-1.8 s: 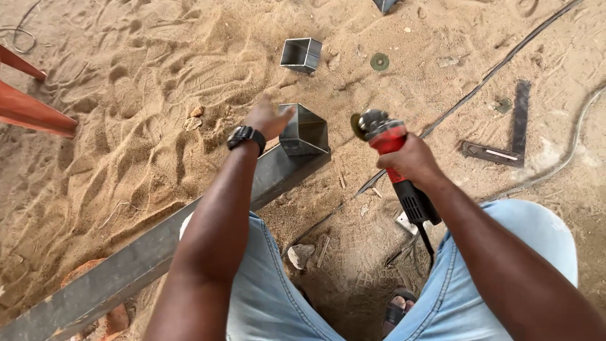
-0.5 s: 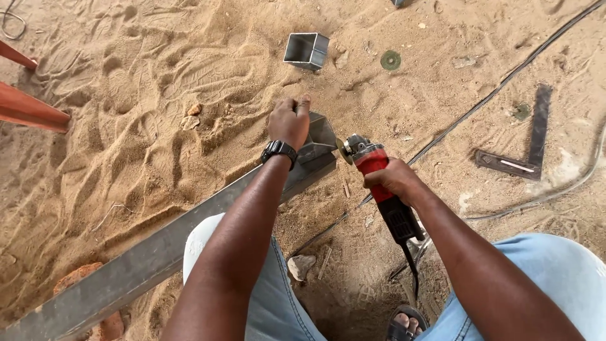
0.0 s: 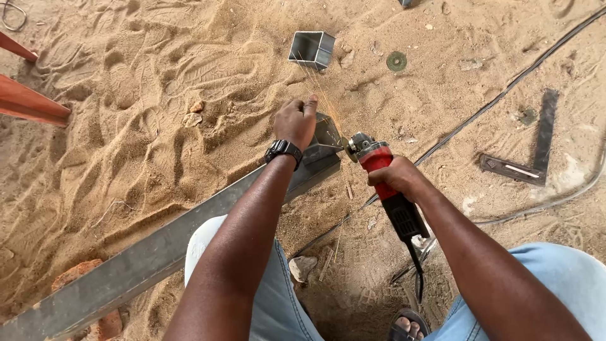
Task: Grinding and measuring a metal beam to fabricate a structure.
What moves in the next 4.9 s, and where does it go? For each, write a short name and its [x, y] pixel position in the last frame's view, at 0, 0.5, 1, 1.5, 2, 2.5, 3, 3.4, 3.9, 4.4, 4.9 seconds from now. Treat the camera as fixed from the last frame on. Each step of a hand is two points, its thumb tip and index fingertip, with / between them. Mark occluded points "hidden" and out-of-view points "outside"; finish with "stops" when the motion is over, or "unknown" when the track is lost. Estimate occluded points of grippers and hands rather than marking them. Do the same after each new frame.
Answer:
red and black angle grinder: [383, 180] [379, 169] [373, 162] [369, 156] [373, 164] [370, 162] [368, 157] [378, 169] [381, 182] [368, 189] [364, 192]
left hand: [312, 96]/[307, 114] [312, 96]/[306, 113] [312, 99]/[303, 114] [311, 104]/[302, 116] [308, 103]/[299, 115] [309, 103]/[299, 118] [307, 103]/[299, 119] [307, 101]/[298, 113] [305, 102]/[299, 116] [292, 94]/[299, 109] [287, 99]/[298, 115]
right hand: [370, 185]/[378, 172] [366, 176]/[376, 160] [360, 170]/[371, 149] [355, 165]/[366, 147] [359, 173]/[369, 150] [357, 172]/[369, 150] [353, 165]/[366, 144] [364, 177]/[377, 156] [366, 190]/[376, 166] [352, 199]/[363, 180] [347, 204]/[356, 183]

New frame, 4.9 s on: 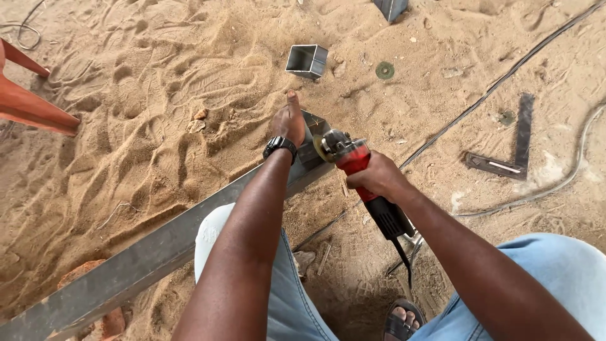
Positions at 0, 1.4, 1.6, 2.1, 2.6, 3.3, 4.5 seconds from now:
red and black angle grinder: [364, 176] [388, 156] [381, 163] [368, 170] [366, 168] [369, 169] [365, 153]
left hand: [291, 94]/[299, 113] [298, 128]/[309, 100] [314, 113]/[308, 89] [302, 98]/[305, 95] [301, 108]/[314, 103] [301, 96]/[307, 95] [300, 103]/[310, 105]
right hand: [348, 187]/[356, 169] [371, 165]/[389, 149] [364, 173]/[383, 156] [355, 179]/[374, 168] [348, 174]/[369, 160] [353, 173]/[373, 160] [350, 160]/[371, 144]

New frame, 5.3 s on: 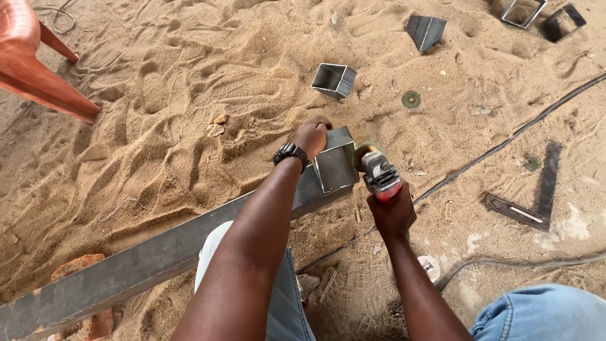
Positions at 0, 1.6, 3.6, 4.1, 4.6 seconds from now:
red and black angle grinder: [386, 189] [493, 196] outside stops
short angled square steel tube piece: [335, 160] [328, 177] [383, 32] [384, 57] [384, 57]
thin white chalk stick: [526, 215] [526, 215] [526, 215] [526, 215] [499, 217]
left hand: [322, 124]/[330, 127] [477, 252]/[463, 246] [351, 74]/[331, 70] [312, 129]/[304, 83] unknown
right hand: [370, 195]/[393, 181] [494, 162]/[490, 164] unknown

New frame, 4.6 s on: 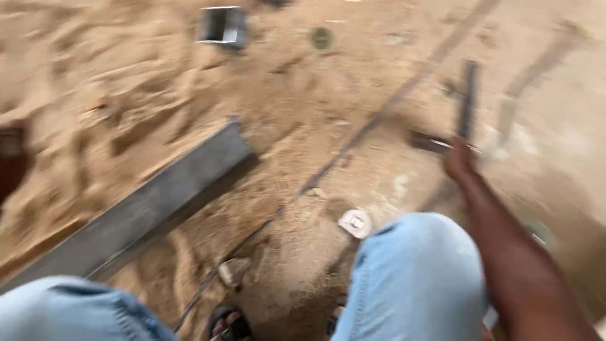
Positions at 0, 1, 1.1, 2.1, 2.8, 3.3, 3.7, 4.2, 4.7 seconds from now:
white and green tape measure: [355, 224] [359, 236] [361, 233] [232, 94] [169, 131] [160, 130] [153, 129] [148, 154] [151, 159]
thin white chalk stick: [445, 145] hidden hidden hidden hidden hidden [209, 93] [247, 74] [281, 57]
right hand: [456, 151]/[457, 141] [367, 231]/[380, 205] [370, 225]/[382, 201] [284, 55]/[285, 59] [254, 103]/[252, 94] [280, 99]/[274, 88] [226, 116]/[225, 102] [291, 76]/[294, 75] [280, 74]/[301, 33]

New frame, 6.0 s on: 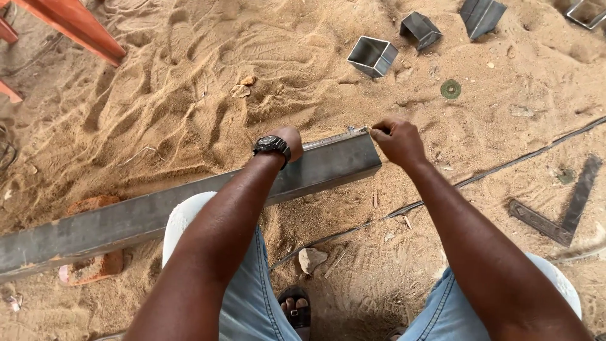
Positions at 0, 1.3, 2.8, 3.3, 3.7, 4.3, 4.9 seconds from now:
thin white chalk stick: [372, 131] [359, 140] [362, 140] [360, 140] [360, 140] [361, 142] [350, 143]
right hand: [373, 132]/[374, 132] [361, 142]/[363, 137] [368, 143]/[369, 139] [364, 140]/[367, 136] [363, 140]/[366, 135] [360, 143]/[363, 140] [381, 130]/[378, 127]

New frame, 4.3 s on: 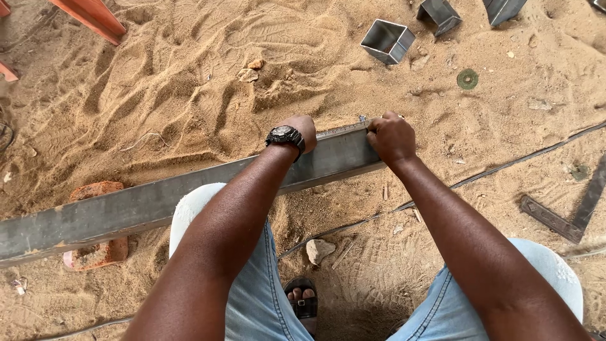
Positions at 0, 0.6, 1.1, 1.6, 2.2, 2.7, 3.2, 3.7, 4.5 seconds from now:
thin white chalk stick: [369, 131] [359, 132] [349, 133] [348, 137] [346, 137] [362, 139] [380, 141] [408, 127] hidden
left hand: [307, 135]/[304, 136] [308, 134]/[305, 136] [308, 134]/[305, 136] [309, 135]/[306, 136] [311, 137]/[308, 137] [310, 138]/[308, 138] [312, 136]/[310, 136] [307, 137]/[303, 137] [403, 284]/[405, 255]
right hand: [369, 132]/[372, 129] [392, 119]/[389, 116] [350, 135]/[351, 133] [351, 138]/[351, 134] [348, 137]/[349, 133] [353, 144]/[355, 148] [383, 143]/[384, 140] [407, 130]/[408, 124] [524, 258]/[546, 241]

